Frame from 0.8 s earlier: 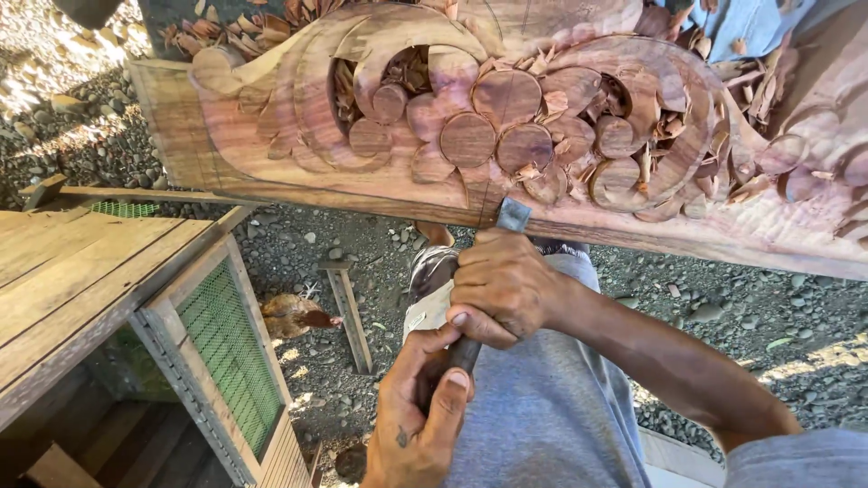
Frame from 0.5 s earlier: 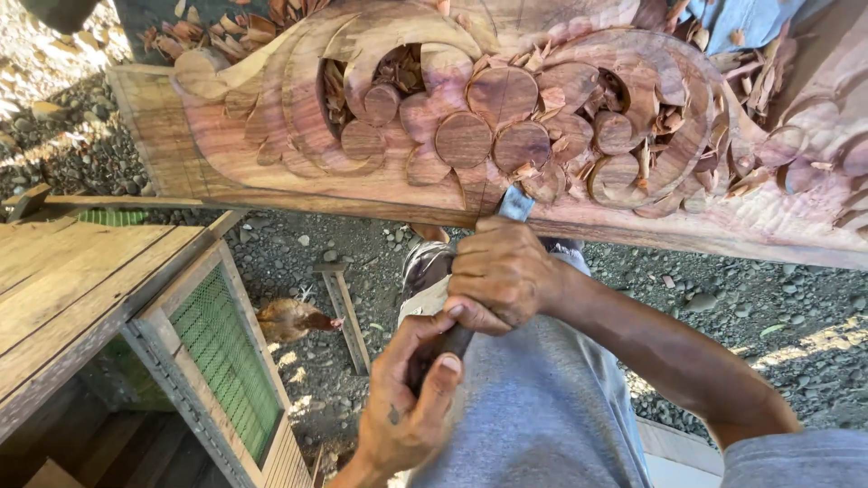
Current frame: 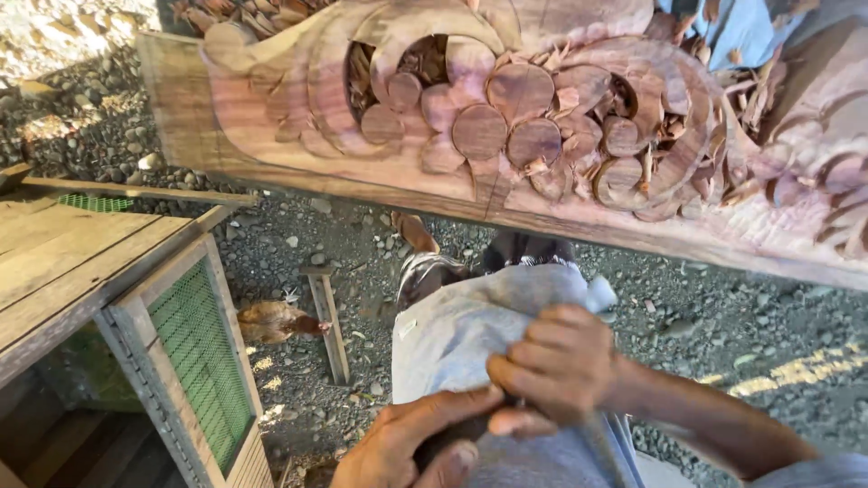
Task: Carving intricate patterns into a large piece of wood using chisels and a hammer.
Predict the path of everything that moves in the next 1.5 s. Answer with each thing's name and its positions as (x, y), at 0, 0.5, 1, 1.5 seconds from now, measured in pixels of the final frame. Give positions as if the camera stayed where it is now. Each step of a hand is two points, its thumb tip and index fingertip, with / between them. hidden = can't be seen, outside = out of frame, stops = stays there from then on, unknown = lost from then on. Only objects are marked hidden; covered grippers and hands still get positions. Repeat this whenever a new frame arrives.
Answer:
wide steel chisel with dark handle: (513, 382) (482, 316) (474, 308) (471, 308)
left hand: (479, 451)/(491, 399) (456, 384)/(462, 343) (441, 367)/(450, 333) (436, 367)/(448, 332)
right hand: (484, 405)/(495, 354) (500, 391)/(493, 307) (474, 376)/(484, 304) (463, 368)/(480, 300)

